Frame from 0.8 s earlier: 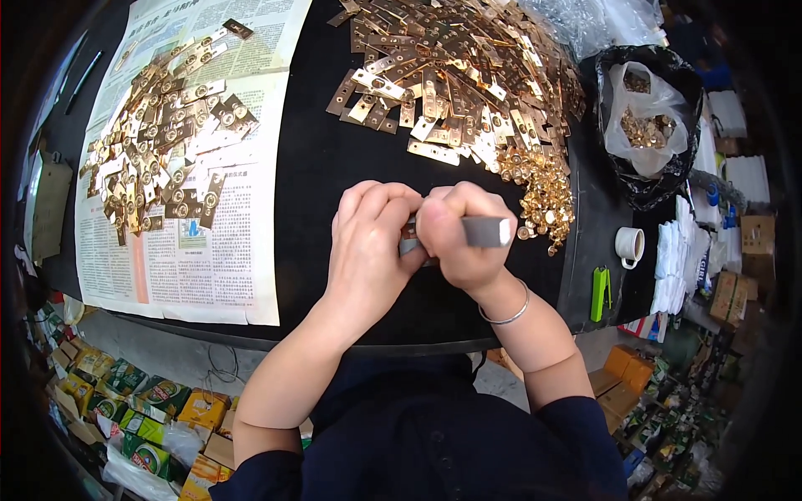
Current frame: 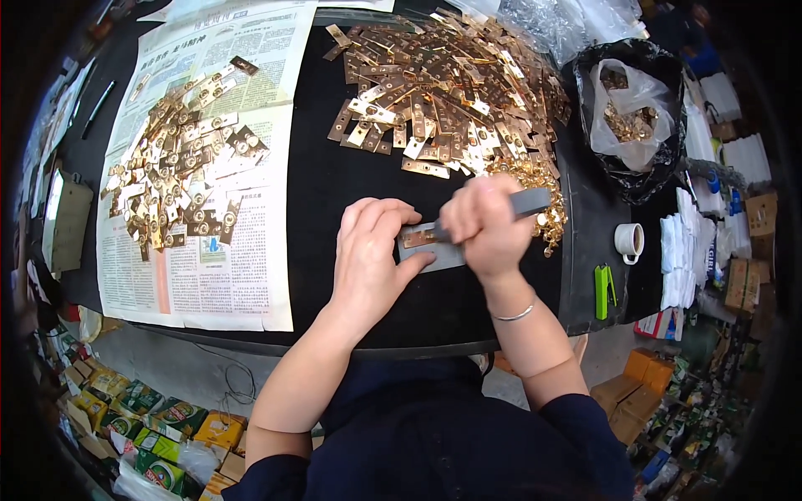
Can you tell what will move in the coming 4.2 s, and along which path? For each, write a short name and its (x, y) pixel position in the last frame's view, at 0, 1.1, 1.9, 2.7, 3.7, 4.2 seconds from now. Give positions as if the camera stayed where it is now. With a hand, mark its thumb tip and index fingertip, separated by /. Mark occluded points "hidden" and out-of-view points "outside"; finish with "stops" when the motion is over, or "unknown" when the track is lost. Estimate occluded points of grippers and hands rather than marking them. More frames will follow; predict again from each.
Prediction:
grey metal bar tool: (508, 207) (460, 164) (437, 155) (456, 164) (579, 172) (573, 173)
left hand: (418, 254)/(411, 222) (271, 196)/(263, 169) (196, 202)/(199, 199) (173, 290)/(172, 287) (149, 320)/(145, 317) (112, 336)/(106, 334)
right hand: (482, 178)/(479, 212) (440, 148)/(434, 175) (411, 165)/(420, 160) (418, 170)/(430, 177) (560, 181)/(577, 175) (558, 185)/(577, 170)

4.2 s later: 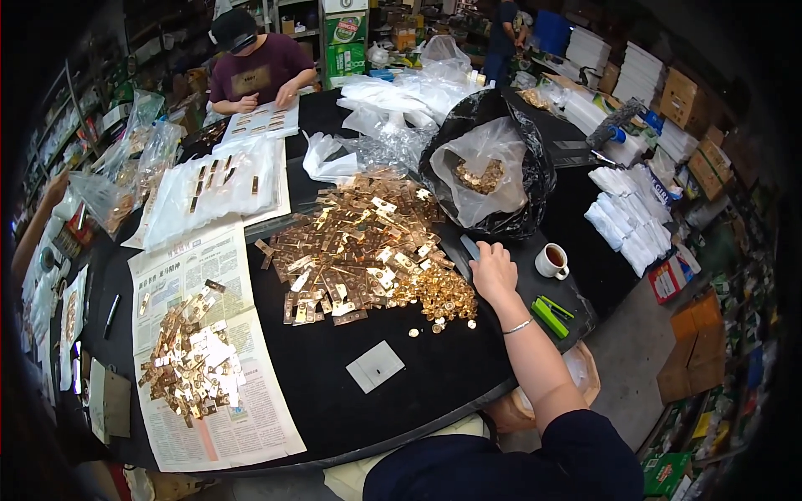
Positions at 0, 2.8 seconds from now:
grey metal bar tool: (472, 250) (471, 416)

